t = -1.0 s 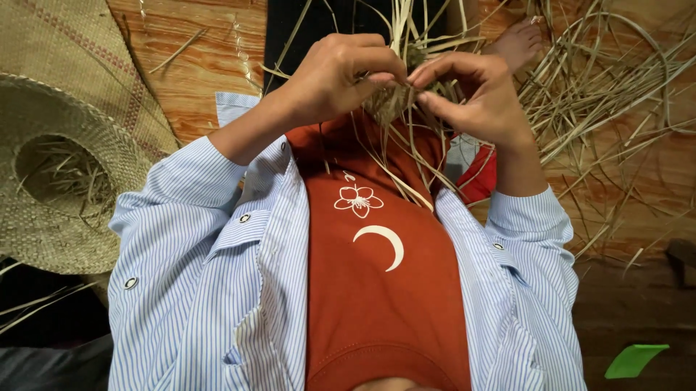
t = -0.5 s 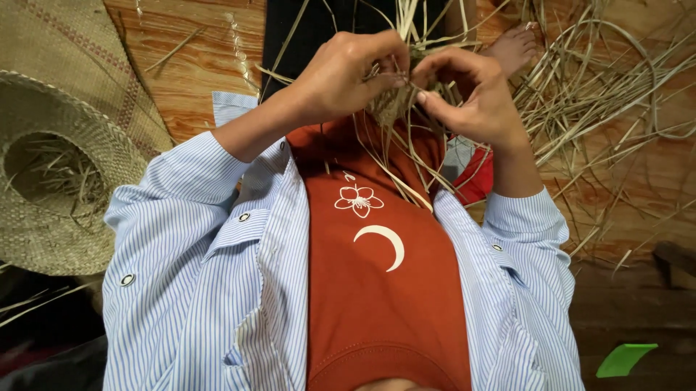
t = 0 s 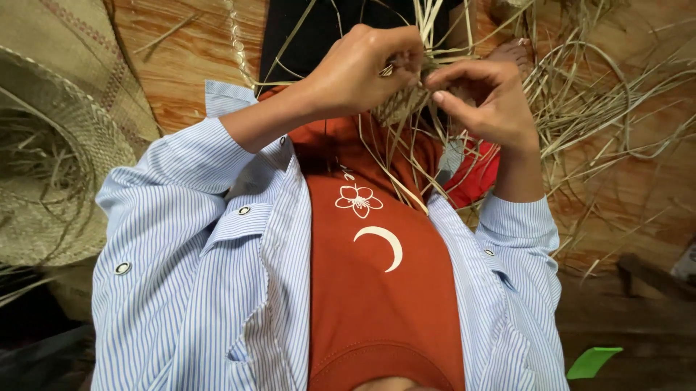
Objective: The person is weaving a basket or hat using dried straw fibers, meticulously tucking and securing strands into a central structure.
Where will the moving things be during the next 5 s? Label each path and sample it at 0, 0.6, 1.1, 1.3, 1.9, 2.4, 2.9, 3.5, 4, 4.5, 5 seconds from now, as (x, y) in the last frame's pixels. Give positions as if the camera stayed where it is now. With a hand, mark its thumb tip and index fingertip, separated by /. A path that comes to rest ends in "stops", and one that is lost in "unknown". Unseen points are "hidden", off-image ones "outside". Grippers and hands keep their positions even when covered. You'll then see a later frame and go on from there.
left hand: (402, 79)/(413, 68) (414, 78)/(420, 75) (432, 69)/(429, 61) (430, 100)/(432, 76) (424, 79)/(431, 76) (392, 74)/(399, 79) (396, 77)/(407, 78) (405, 73)/(403, 70) (409, 73)/(401, 70) (411, 79)/(410, 76) (402, 91)/(410, 80)
right hand: (434, 103)/(430, 84) (436, 88)/(434, 70) (433, 89)/(432, 66) (435, 85)/(437, 62) (432, 83)/(432, 69) (430, 83)/(429, 70) (425, 82)/(425, 72) (423, 92)/(427, 72) (428, 88)/(430, 77) (429, 83)/(433, 78) (435, 85)/(439, 71)

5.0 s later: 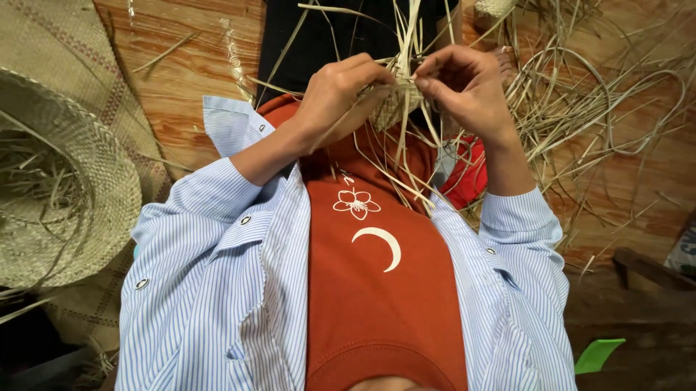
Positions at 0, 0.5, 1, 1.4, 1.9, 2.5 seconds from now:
left hand: (385, 94)/(391, 83) (388, 92)/(386, 83) (383, 83)/(382, 87) (392, 77)/(383, 77) (385, 81)/(387, 76) (399, 81)/(398, 75)

